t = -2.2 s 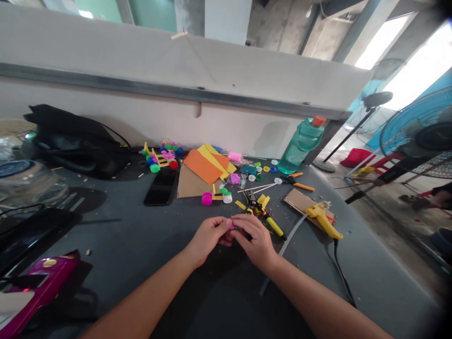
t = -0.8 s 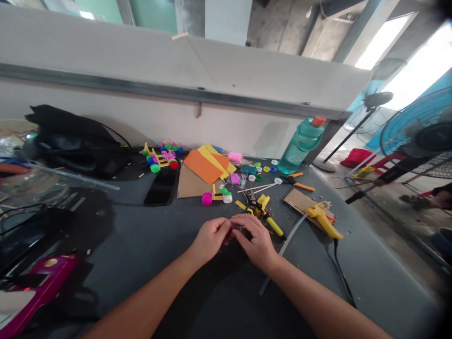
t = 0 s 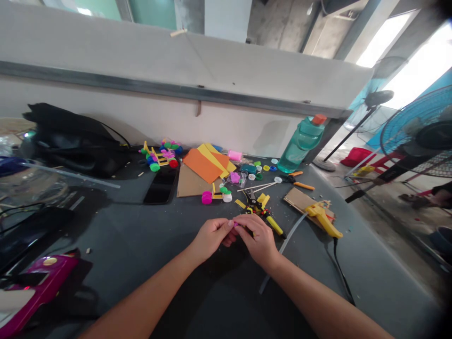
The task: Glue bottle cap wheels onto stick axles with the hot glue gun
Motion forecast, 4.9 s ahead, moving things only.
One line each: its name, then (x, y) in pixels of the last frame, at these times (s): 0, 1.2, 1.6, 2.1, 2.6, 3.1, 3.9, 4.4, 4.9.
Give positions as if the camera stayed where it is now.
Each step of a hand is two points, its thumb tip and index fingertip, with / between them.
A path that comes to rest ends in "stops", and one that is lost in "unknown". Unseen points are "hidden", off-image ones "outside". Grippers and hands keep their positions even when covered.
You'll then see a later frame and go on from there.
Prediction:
small purple clay ball: (235, 224) (235, 226) (235, 226) (235, 226) (243, 220) (263, 167) (237, 201) (237, 204) (237, 205)
left hand: (235, 221)/(236, 234) (236, 222)/(236, 237) (238, 226)/(237, 234) (234, 221)/(235, 235) (232, 259)/(232, 262) (251, 166)/(254, 175) (232, 200)/(235, 205) (238, 203)/(235, 209) (237, 202)/(239, 213)
right hand: (238, 226)/(231, 223) (237, 227)/(231, 227) (236, 231)/(234, 225) (237, 227)/(234, 224) (242, 221)/(241, 219) (270, 157)/(272, 159) (241, 202)/(240, 201) (240, 207)/(235, 202) (240, 206)/(234, 204)

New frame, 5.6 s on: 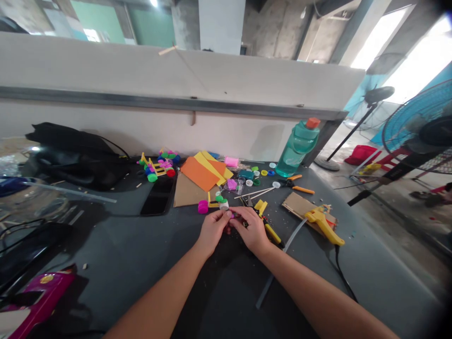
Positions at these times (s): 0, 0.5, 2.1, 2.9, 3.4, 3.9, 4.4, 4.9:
small purple clay ball: (232, 215) (232, 216) hidden (222, 220) hidden hidden hidden hidden
left hand: (232, 211)/(232, 221) (232, 212)/(233, 223) (213, 204)/(233, 201) (220, 205)/(233, 201) unknown
right hand: (233, 219)/(228, 211) (233, 218)/(229, 212) (207, 262)/(214, 217) (216, 248)/(220, 208) (205, 278)/(206, 219) (212, 255)/(215, 207) (212, 261)/(217, 208) (209, 274)/(209, 217)

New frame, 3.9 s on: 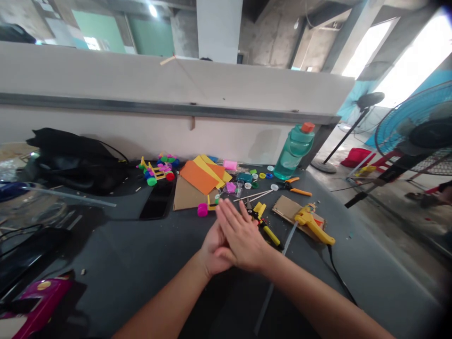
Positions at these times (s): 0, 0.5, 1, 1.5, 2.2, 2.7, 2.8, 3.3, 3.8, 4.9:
left hand: (221, 207)/(240, 204) (214, 205)/(237, 201) (206, 203)/(227, 195) unknown
right hand: (212, 258)/(215, 210) (213, 263)/(217, 211) (209, 277)/(209, 219) (212, 265)/(214, 214) (212, 265)/(213, 216) (215, 251)/(218, 210) (213, 257)/(213, 216) (219, 243)/(223, 207) (216, 251)/(222, 209) (215, 251)/(221, 209)

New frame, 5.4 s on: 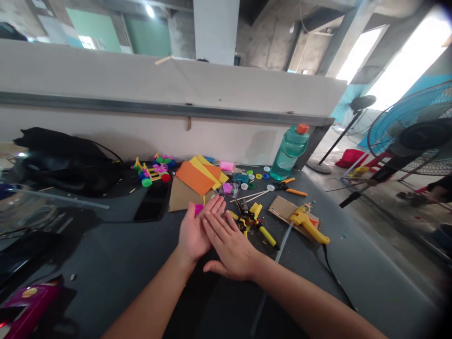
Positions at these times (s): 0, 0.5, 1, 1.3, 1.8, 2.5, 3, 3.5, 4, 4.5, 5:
left hand: (197, 202)/(219, 197) (206, 204)/(228, 199) (208, 208)/(227, 206) (206, 207)/(226, 205) (209, 206)/(228, 199) (200, 210)/(215, 200) (200, 209)/(221, 203) (198, 202)/(222, 202) (198, 205)/(219, 200) (207, 207)/(227, 203) unknown
right hand: (208, 263)/(210, 215) (212, 249)/(218, 208) (228, 228)/(228, 199) (222, 209)/(219, 188) (198, 236)/(202, 198) (196, 256)/(195, 211) (201, 238)/(206, 198) (202, 238)/(208, 197) (194, 255)/(199, 208) (199, 241)/(207, 201) (203, 237)/(205, 203)

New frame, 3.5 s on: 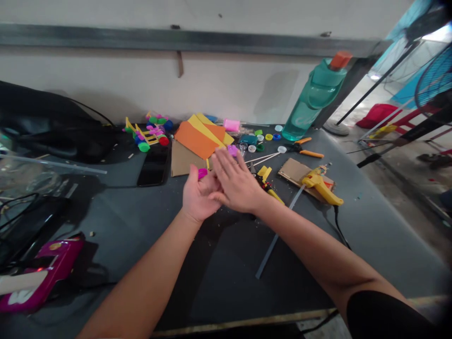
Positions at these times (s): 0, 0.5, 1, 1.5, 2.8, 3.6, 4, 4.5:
left hand: (198, 165)/(225, 164) (198, 168)/(221, 163) (209, 170)/(231, 165) unknown
right hand: (205, 202)/(209, 159) (198, 218)/(199, 171) (202, 204)/(208, 163) (206, 201)/(206, 166) (235, 183)/(230, 178) stops

